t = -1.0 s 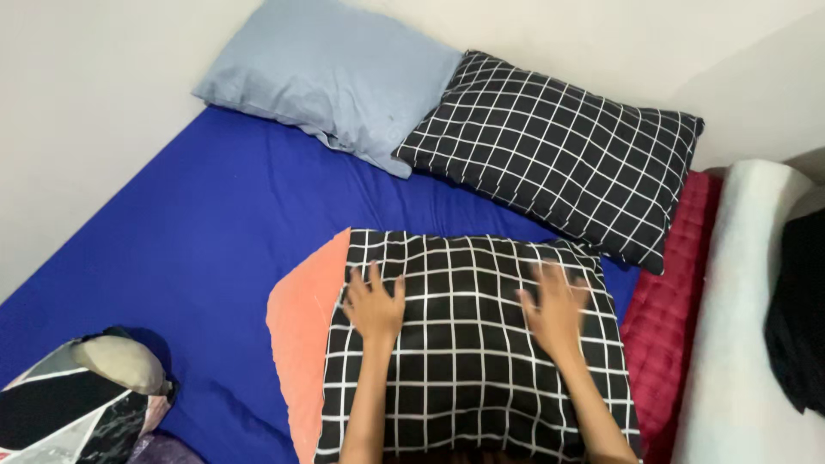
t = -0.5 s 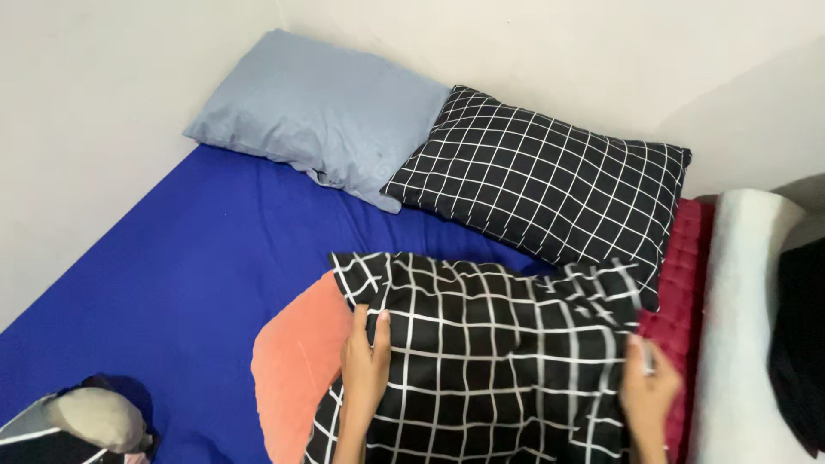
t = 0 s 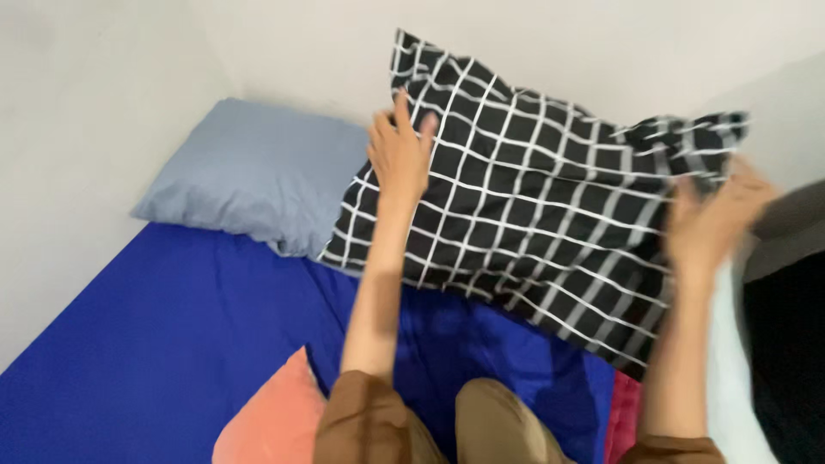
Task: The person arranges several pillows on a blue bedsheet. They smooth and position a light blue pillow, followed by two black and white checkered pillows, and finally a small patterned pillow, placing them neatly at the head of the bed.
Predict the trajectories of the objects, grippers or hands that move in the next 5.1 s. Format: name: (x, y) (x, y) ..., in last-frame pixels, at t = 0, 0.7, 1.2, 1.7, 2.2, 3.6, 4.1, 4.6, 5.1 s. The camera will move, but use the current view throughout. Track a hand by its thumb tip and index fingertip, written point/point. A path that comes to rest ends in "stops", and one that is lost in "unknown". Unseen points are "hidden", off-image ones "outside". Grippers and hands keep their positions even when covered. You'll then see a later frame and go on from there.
black and white checkered pillow: (535, 206) (513, 212) (330, 105) (304, 161) (318, 173) stops
small orange and cream patterned pillow: (277, 425) (277, 425) (277, 425) (277, 425) (309, 442) (471, 449) (472, 429) (477, 415) (485, 443)
left hand: (432, 133)/(406, 107) (432, 161)/(418, 171) (231, 28)/(186, 11) (315, 211)/(293, 190) (229, 414)/(200, 430) outside/(412, 429) (438, 454)/(418, 417) (360, 441)/(337, 420) outside
right hand: (678, 197)/(716, 180) (617, 206)/(636, 201) (455, 97)/(492, 91) (376, 227)/(391, 197) (321, 417)/(333, 378) (491, 457)/(495, 413) (482, 444)/(479, 406) (550, 420)/(554, 400) outside

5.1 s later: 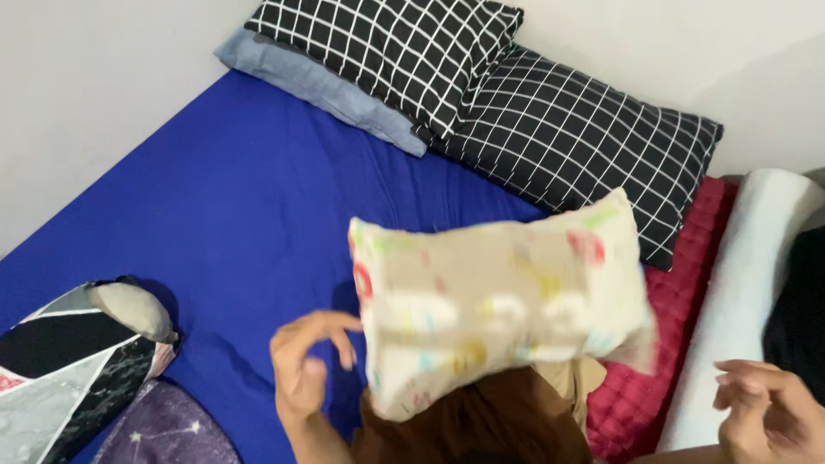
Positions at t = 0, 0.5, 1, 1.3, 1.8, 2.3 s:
small orange and cream patterned pillow: (500, 304) (482, 324) (478, 305) (470, 301) (458, 309) (476, 317)
left hand: (338, 334)/(356, 306) (445, 287)/(432, 259) (463, 302)/(452, 266) (464, 305)/(458, 270) (373, 294)/(339, 285) (341, 296)/(357, 288)
right hand: (733, 359)/(722, 363) (521, 257)/(518, 242) (501, 294)/(501, 263) (509, 289)/(518, 258) (554, 271)/(570, 264) (630, 321)/(636, 311)

